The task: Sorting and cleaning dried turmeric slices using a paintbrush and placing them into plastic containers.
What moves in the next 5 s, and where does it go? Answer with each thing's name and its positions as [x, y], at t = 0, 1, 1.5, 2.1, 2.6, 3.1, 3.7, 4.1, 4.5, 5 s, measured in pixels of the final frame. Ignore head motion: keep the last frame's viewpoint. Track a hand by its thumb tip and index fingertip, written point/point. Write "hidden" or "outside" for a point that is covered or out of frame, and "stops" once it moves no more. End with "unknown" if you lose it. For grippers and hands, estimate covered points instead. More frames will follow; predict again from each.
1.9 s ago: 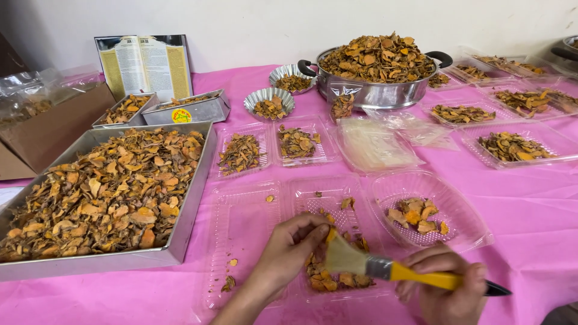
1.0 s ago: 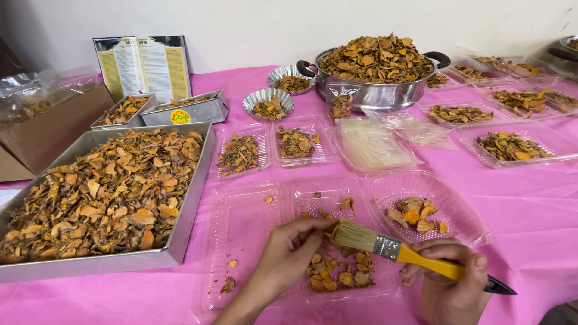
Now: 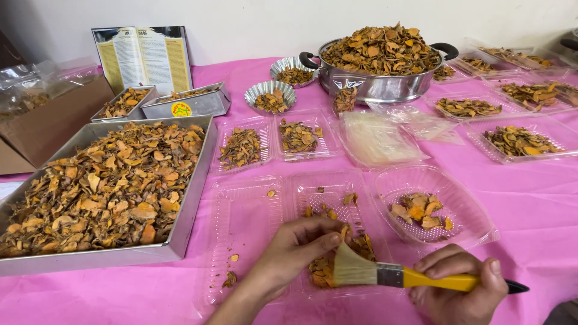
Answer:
yellow-handled paintbrush: [408, 277] [502, 241] [452, 251] [412, 264] [414, 259] [416, 271] [413, 274] [410, 269] [422, 278] [419, 277]
dried turmeric slice: [344, 232] [421, 216] [430, 224] [441, 234] stops
dried turmeric slice: hidden hidden hidden [337, 241] [346, 246] [345, 246] [344, 242] [342, 243] [350, 256] [347, 249]
left hand: [339, 237]/[346, 229] [417, 212]/[423, 207] [326, 266]/[322, 260] [337, 241]/[343, 235] [349, 258]/[342, 256] [348, 263]/[343, 230] [341, 256]/[339, 222] [341, 257]/[339, 221] [347, 274]/[349, 234] [345, 266]/[342, 225]
right hand: [494, 260]/[433, 277] [572, 309]/[528, 265] [547, 287]/[484, 268] [496, 264]/[436, 270] [497, 261]/[436, 265] [503, 258]/[441, 273] [504, 263]/[441, 274] [498, 259]/[436, 268] [510, 260]/[450, 273] [502, 257]/[445, 271]

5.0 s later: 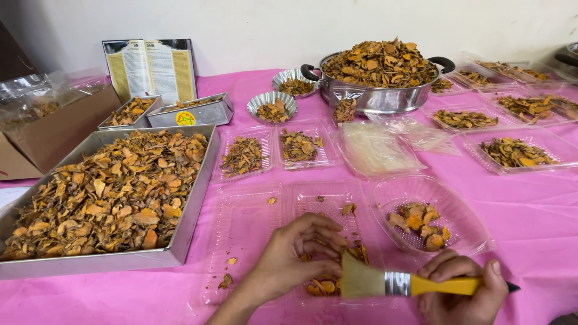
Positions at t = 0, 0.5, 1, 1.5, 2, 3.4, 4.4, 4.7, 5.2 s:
yellow-handled paintbrush: [415, 284] [415, 266] [414, 280] [413, 286] [411, 294] [415, 287] [415, 282] [412, 281] [410, 281]
left hand: [342, 272]/[339, 231] [345, 280]/[343, 237] [344, 278]/[339, 236] [341, 275]/[339, 235] [343, 274]/[339, 237] [340, 275]/[337, 236] [340, 274]/[337, 241] stops
right hand: [495, 265]/[440, 279] [488, 255]/[439, 267] [478, 254]/[436, 277] [484, 256]/[433, 281] [486, 258]/[435, 286] [478, 257]/[435, 283] [471, 253]/[437, 273] [469, 256]/[434, 277] [464, 253]/[430, 277]

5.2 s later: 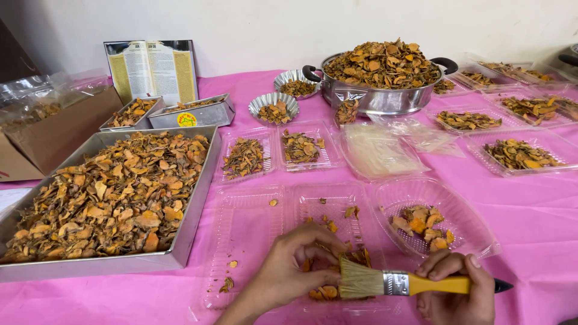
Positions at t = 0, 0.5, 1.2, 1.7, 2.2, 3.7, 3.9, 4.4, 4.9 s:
yellow-handled paintbrush: [414, 284] [412, 264] [418, 269] [409, 283] [410, 281] [421, 267] [410, 289] [412, 282] [419, 277]
dried turmeric slice: [341, 263] [343, 254] [344, 250] [345, 250] [342, 247] [340, 246] [342, 246] [340, 248] [343, 254]
left hand: [343, 279]/[341, 248] [344, 271]/[339, 245] [335, 256]/[335, 243] [333, 252]/[335, 244] [334, 251]/[343, 240] [334, 252]/[335, 249] [336, 253]/[336, 250] [335, 255]/[335, 252] [340, 265]/[343, 247]
right hand: [468, 257]/[434, 280] [469, 252]/[436, 265] [479, 262]/[442, 272] [471, 263]/[432, 281] [483, 267]/[435, 281] [522, 292]/[450, 276] [516, 298]/[437, 286] [517, 297]/[439, 285] [520, 296]/[445, 283]

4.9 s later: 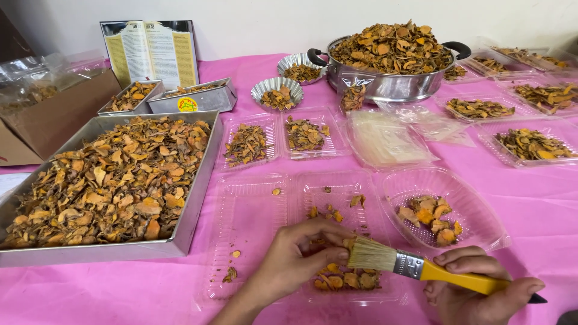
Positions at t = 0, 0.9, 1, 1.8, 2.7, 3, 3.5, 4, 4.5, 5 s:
yellow-handled paintbrush: [427, 269] [419, 274] [427, 270] [414, 281] [493, 250] [500, 253] [471, 263] [433, 260] [423, 256] [430, 260]
dried turmeric slice: [350, 244] [348, 241] [348, 243] [349, 245] [377, 218] [428, 205] hidden hidden hidden hidden
dried turmeric slice: hidden hidden hidden hidden hidden hidden hidden [358, 241] [353, 224] [356, 235]
left hand: [346, 255]/[350, 237] [343, 250]/[343, 234] [344, 252]/[349, 229] [345, 249]/[352, 232] [372, 222]/[391, 212] [423, 203]/[433, 199] [344, 265]/[336, 267] [350, 244]/[359, 240] [349, 233]/[354, 218] [356, 246]/[352, 231]
right hand: [534, 290]/[454, 275] [527, 293]/[445, 279] [534, 296]/[453, 276] [509, 280]/[439, 283] [550, 269]/[527, 274] [560, 279]/[526, 271] [534, 264]/[498, 269] [499, 253]/[459, 264] [489, 260]/[447, 262] [499, 262]/[456, 269]

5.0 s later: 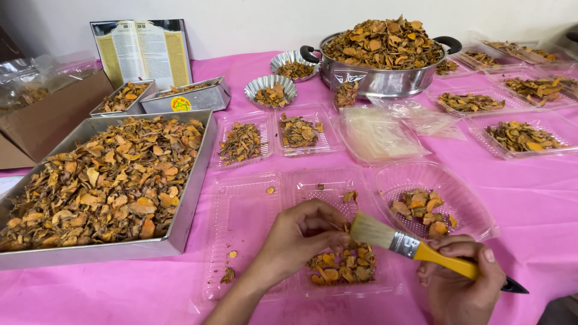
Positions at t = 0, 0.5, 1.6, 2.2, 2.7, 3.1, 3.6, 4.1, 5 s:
left hand: [348, 239]/[343, 224] [342, 232]/[344, 217] [335, 220]/[345, 211] [343, 234]/[344, 221] [343, 240]/[347, 216] [343, 237]/[346, 218] stops
right hand: [486, 250]/[445, 258] [475, 254]/[440, 257] [469, 247]/[433, 255] [480, 248]/[442, 255] [483, 248]/[444, 256] [485, 253]/[443, 256] [485, 257]/[443, 258] stops

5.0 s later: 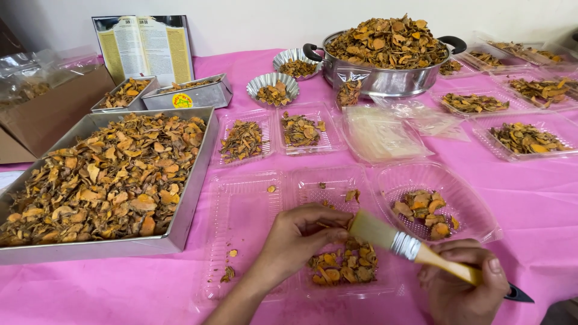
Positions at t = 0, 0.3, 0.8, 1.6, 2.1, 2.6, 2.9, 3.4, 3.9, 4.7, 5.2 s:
yellow-handled paintbrush: [422, 253] [419, 252] [425, 256] [417, 257] [415, 265] [416, 260] [416, 260] [418, 251] [423, 251] [411, 269] [413, 266]
right hand: [489, 261]/[445, 261] [488, 260]/[442, 260] [493, 256]/[447, 260] [486, 256]/[442, 264] [485, 256]/[441, 267] [483, 254]/[440, 265] [485, 256]/[440, 264] [494, 255]/[440, 259] [501, 259]/[447, 259] [493, 266]/[439, 271] [494, 263]/[437, 270]

